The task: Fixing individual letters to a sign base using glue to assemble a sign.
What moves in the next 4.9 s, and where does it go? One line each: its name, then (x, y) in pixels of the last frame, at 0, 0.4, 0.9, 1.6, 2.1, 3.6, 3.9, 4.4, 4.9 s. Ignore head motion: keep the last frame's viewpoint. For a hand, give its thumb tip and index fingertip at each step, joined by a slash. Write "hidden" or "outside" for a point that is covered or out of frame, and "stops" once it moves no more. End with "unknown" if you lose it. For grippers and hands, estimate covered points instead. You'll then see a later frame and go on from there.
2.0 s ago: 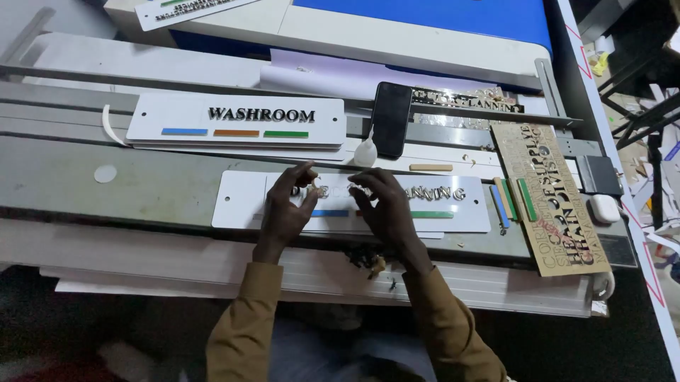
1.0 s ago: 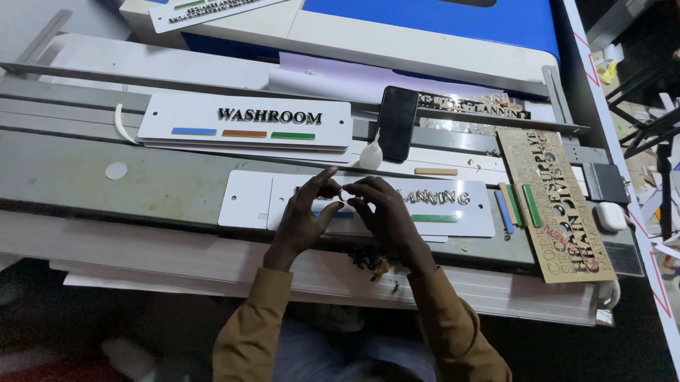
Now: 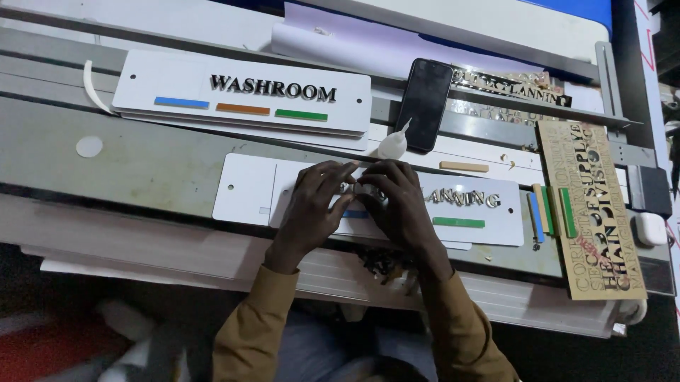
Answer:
right hand: (363, 198)/(360, 182) (360, 196)/(358, 182) (360, 196)/(359, 181) (383, 185)/(377, 173) (381, 188)/(374, 176) (375, 194)/(365, 188) stops

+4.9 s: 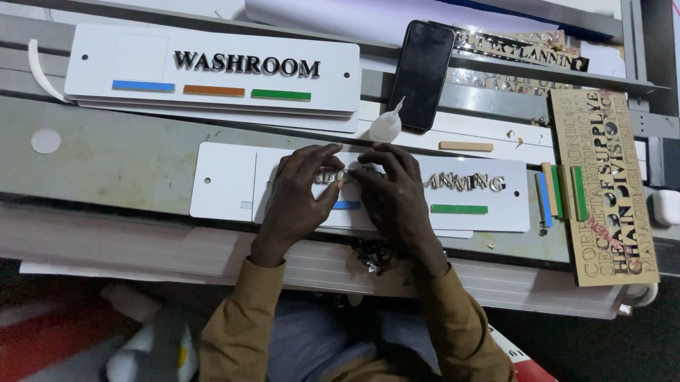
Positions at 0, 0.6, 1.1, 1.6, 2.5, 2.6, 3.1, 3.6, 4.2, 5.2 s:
left hand: (337, 185)/(343, 146) (338, 184)/(343, 145) (339, 183)/(344, 145) (338, 184)/(344, 146) (338, 184)/(341, 143) (338, 184)/(343, 145) (338, 184)/(344, 152) (339, 184)/(345, 167) (339, 181)/(344, 183) (336, 186)/(341, 189)

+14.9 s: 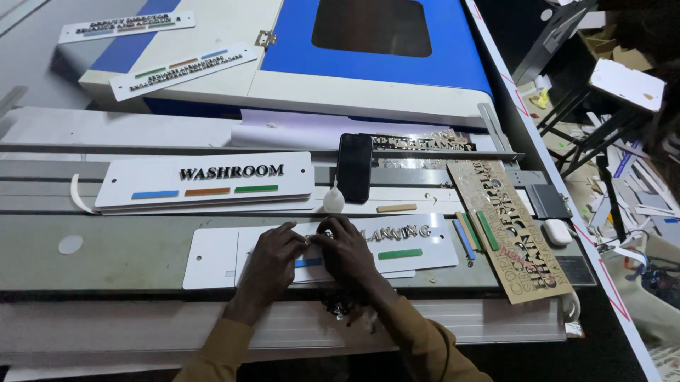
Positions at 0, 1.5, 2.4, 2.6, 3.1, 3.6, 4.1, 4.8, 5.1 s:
left hand: (294, 254)/(308, 252) (293, 251)/(307, 251) (287, 255)/(309, 240) (288, 256)/(310, 241) (288, 249)/(305, 238) (293, 247)/(305, 237) (291, 246)/(305, 239) (290, 246)/(304, 232) (292, 246)/(308, 233)

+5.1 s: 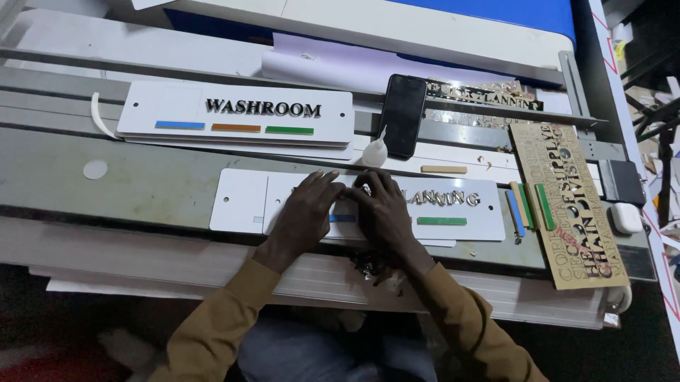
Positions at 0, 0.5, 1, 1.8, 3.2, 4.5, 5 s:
left hand: (326, 201)/(345, 190) (327, 195)/(340, 184) (338, 196)/(343, 179) stops
right hand: (358, 195)/(348, 196) (359, 196)/(347, 194) (358, 198)/(346, 193) (359, 198)/(347, 190) (384, 184)/(377, 177) (386, 186)/(378, 182) (382, 188)/(373, 185)

